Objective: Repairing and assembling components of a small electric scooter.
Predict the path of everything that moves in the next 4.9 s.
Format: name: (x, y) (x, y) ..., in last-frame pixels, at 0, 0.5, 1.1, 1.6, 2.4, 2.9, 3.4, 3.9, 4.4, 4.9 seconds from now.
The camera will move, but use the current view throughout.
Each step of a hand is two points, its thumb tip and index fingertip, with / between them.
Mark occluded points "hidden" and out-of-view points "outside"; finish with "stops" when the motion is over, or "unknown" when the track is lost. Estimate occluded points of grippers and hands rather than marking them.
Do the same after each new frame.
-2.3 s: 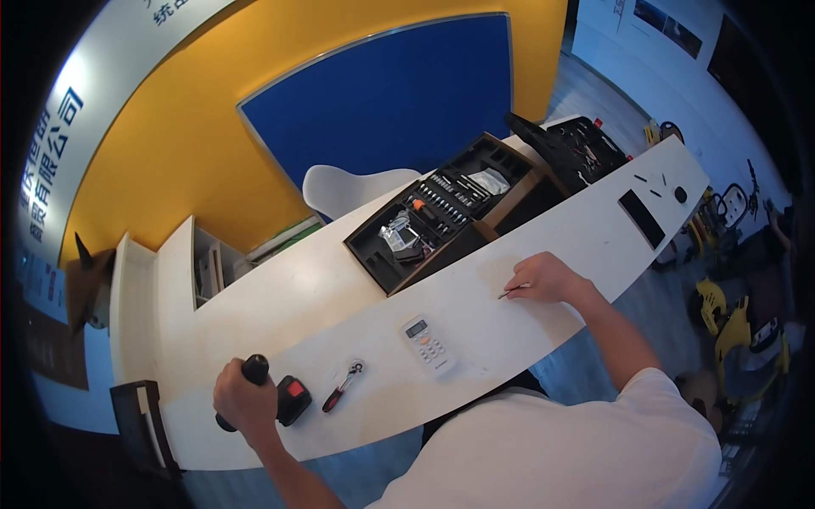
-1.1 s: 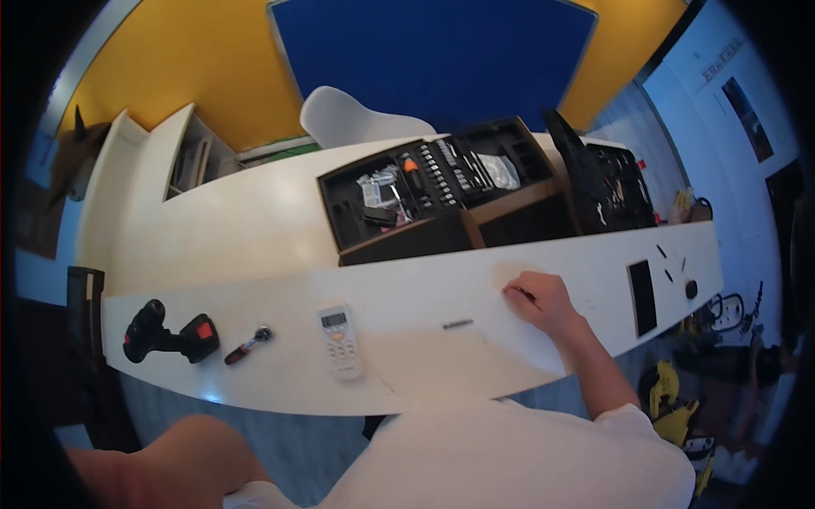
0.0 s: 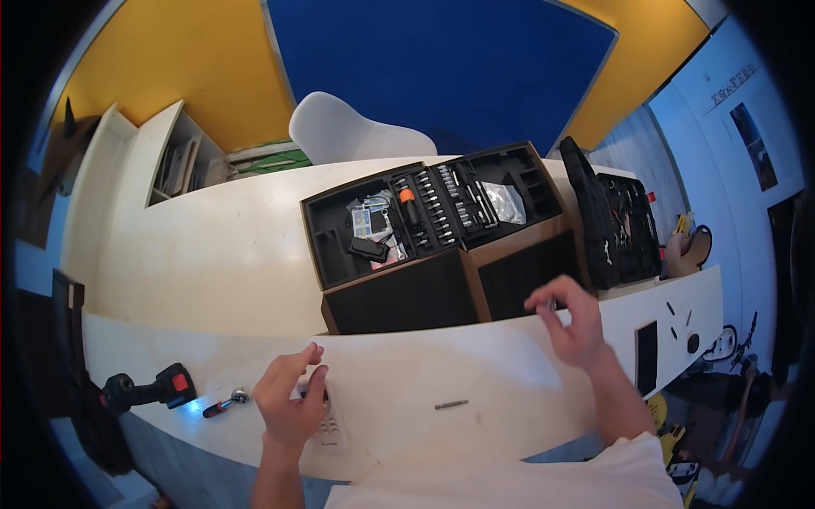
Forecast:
left hand: (315, 367)/(313, 345) (313, 337)/(309, 317) (298, 336)/(298, 319) (299, 335)/(303, 324) (295, 335)/(298, 326) (291, 336)/(295, 327) (292, 336)/(296, 329) (294, 336)/(297, 327) (296, 337)/(300, 329) (302, 330)/(305, 322)
right hand: (541, 307)/(541, 301) (437, 220)/(426, 222) (473, 211)/(474, 216) (471, 194)/(459, 166) (515, 169)/(510, 166) (497, 202)/(487, 201) (487, 229)/(480, 217) (482, 227)/(477, 216) (482, 227)/(477, 219) (480, 190)/(480, 189)

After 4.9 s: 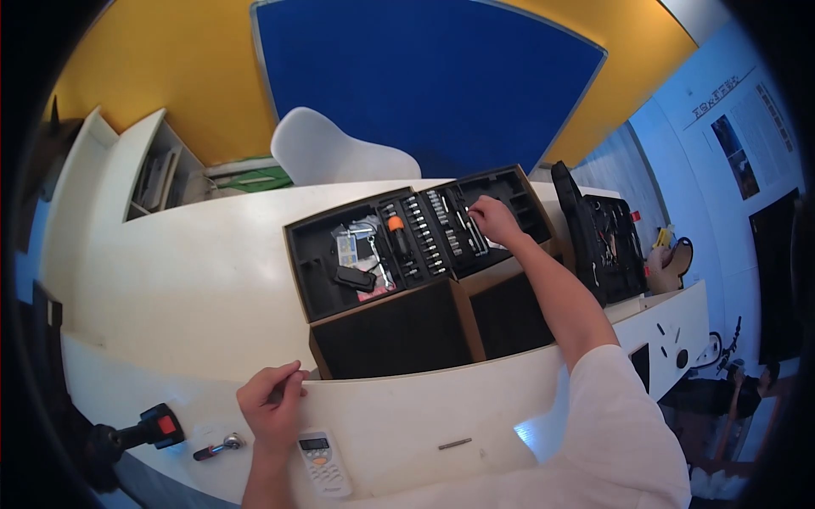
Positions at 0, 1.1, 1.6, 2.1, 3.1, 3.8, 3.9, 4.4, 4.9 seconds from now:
left hand: (294, 373)/(297, 365) (336, 467)/(343, 460) (254, 489)/(267, 481) (309, 483)/(308, 484) (272, 493)/(282, 508) (276, 495)/(284, 505) (287, 495)/(287, 499) (304, 479)/(305, 475) outside
right hand: (471, 215)/(470, 214) (365, 442)/(348, 442) outside (408, 227)/(406, 215) (453, 214)/(453, 209) (436, 205)/(442, 203) (444, 197)/(449, 197) (486, 338)/(480, 328) outside

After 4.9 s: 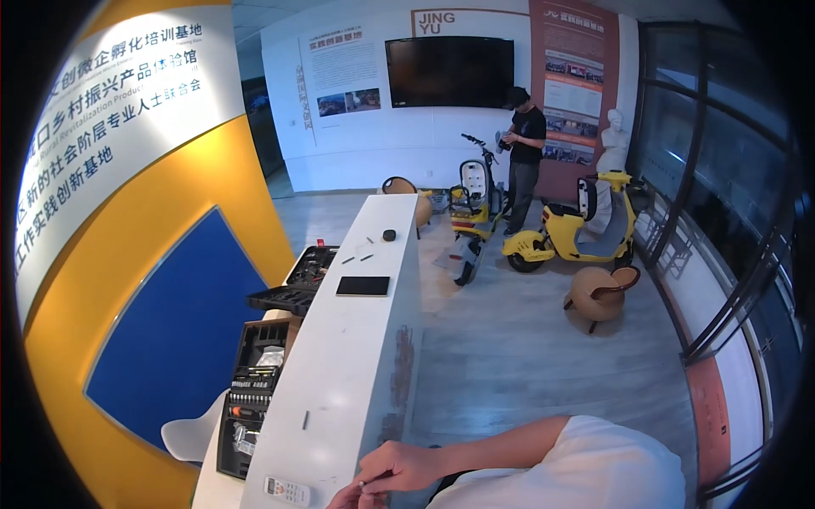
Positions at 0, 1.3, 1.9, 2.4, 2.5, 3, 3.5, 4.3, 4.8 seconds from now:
dark metal driver bit: hidden (482, 408) (461, 413) (449, 415) (445, 409) hidden hidden outside (312, 495)
small chrome socket: hidden (471, 421) (453, 423) (439, 429) (433, 426) (409, 448) outside outside outside
left hand: (363, 492)/(364, 484) (468, 433)/(464, 422) (449, 433)/(449, 424) (438, 440)/(435, 428) (431, 438)/(427, 428) (413, 454)/(402, 453) outside outside outside
right hand: (367, 488)/(350, 485) (483, 410)/(478, 403) (462, 421)/(457, 414) (449, 424)/(438, 421) (444, 422)/(429, 420) (416, 445)/(406, 444) (384, 503)/(376, 505) outside outside

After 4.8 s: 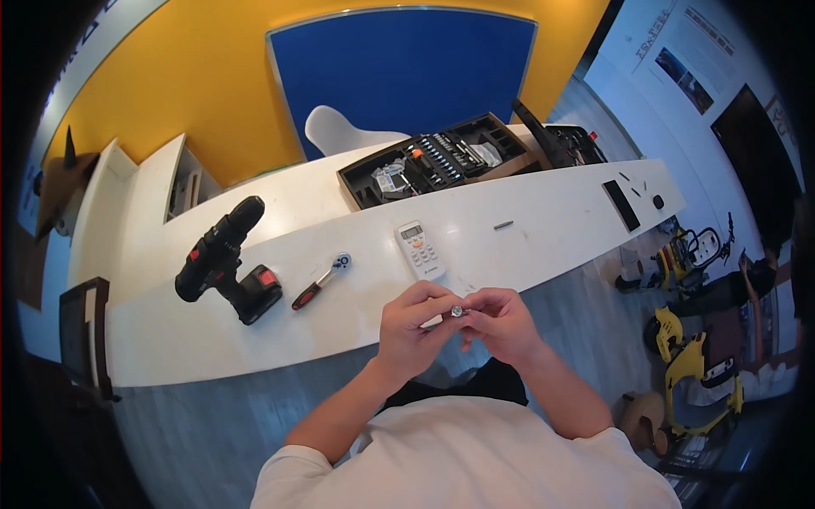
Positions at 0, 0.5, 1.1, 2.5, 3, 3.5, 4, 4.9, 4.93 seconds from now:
dark metal driver bit: (479, 285) (492, 270) (513, 230) (531, 202) (518, 205) hidden hidden (536, 185) (535, 185)
small chrome socket: (456, 310) (475, 266) (499, 237) (514, 205) (499, 209) (490, 224) (489, 228) (430, 210) (434, 208)
thin silver socket adapter shaft: (433, 321) (464, 280) (491, 243) (499, 210) (485, 215) hidden hidden hidden hidden
left hand: (464, 315)/(464, 301) (486, 276)/(487, 258) (487, 250)/(487, 241) (498, 215)/(495, 211) (482, 218)/(487, 206) (473, 229)/(482, 209) (474, 238)/(481, 221) (419, 215)/(427, 211) (425, 215)/(433, 211)
right hand: (468, 315)/(457, 308) (500, 279)/(488, 269) (502, 241)/(496, 236) (527, 214)/(523, 215) (500, 216)/(495, 204) (490, 225)/(487, 206) (494, 230)/(498, 218) (528, 193)/(528, 201) (526, 193)/(524, 200)

